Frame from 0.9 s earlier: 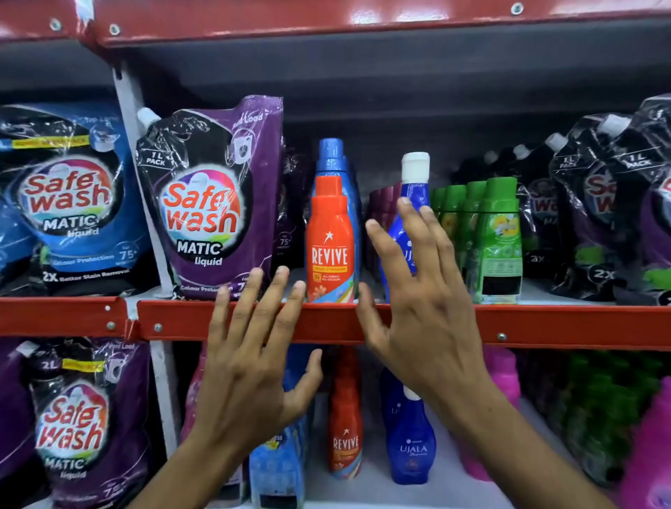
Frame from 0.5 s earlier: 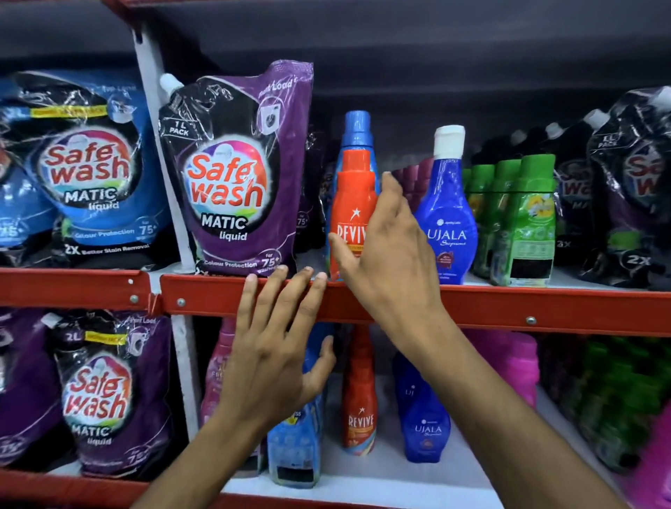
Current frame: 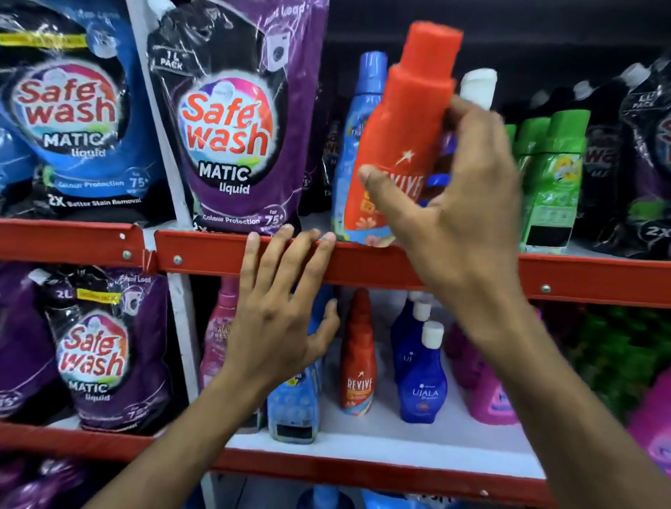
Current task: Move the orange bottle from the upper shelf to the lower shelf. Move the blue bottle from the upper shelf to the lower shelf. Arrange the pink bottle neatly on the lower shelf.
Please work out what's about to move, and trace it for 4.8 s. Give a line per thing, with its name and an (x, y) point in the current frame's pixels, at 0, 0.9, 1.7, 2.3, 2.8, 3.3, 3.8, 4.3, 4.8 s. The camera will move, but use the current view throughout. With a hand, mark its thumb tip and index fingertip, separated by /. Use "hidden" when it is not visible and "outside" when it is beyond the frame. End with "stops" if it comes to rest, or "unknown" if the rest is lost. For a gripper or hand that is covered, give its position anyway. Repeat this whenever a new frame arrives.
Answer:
orange Revive bottle: (404, 136) (360, 401) stops
dark blue Ujala bottle: (461, 142) (461, 142) (461, 142) (463, 169) (583, 218) (455, 393) (432, 394) (435, 401) (435, 401)
left hand: (328, 295)/(320, 232) (313, 292)/(324, 232) (361, 301)/(347, 234) (380, 308)/(385, 236) (384, 306)/(383, 237) (384, 305)/(382, 237) (380, 300)/(379, 233) (455, 393)/(452, 324) outside/(511, 469)
right hand: (368, 165)/(427, 109) (344, 419)/(371, 374) (448, 282)/(482, 220) (422, 202)/(466, 123) (495, 282)/(603, 204) (421, 419)/(451, 376) (402, 420)/(428, 381) (476, 430)/(503, 396) (635, 444)/outside

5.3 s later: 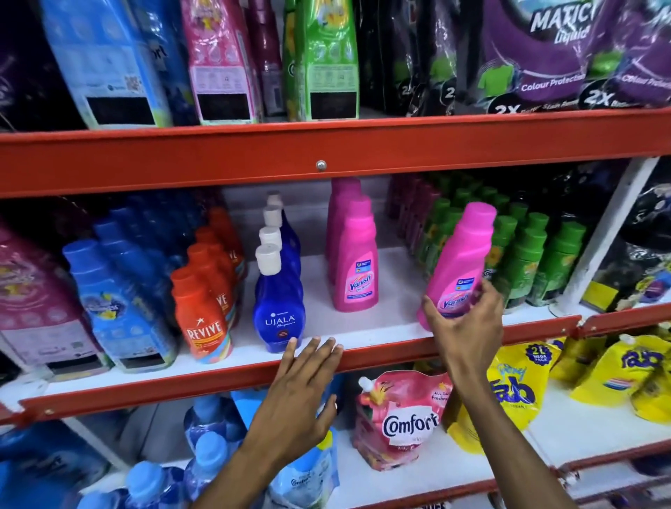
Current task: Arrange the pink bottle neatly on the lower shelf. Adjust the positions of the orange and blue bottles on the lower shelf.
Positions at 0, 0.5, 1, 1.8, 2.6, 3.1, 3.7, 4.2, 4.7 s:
pink Vanish bottle: (458, 269) (364, 278) stops
left hand: (336, 403)/(339, 348) (328, 403)/(335, 351) (300, 407)/(307, 359) (193, 353)/(184, 329) (181, 354)/(175, 337) (257, 343)/(245, 319) (260, 338)/(254, 319) (335, 339)/(330, 317) (351, 324)/(343, 315)
right hand: (425, 298)/(476, 282) (336, 309)/(387, 288) (337, 306)/(390, 281) (224, 344)/(216, 323) (236, 346)/(231, 329) (304, 338)/(310, 304) (303, 332)/(301, 306) (394, 324)/(397, 302) (392, 323)/(382, 306)

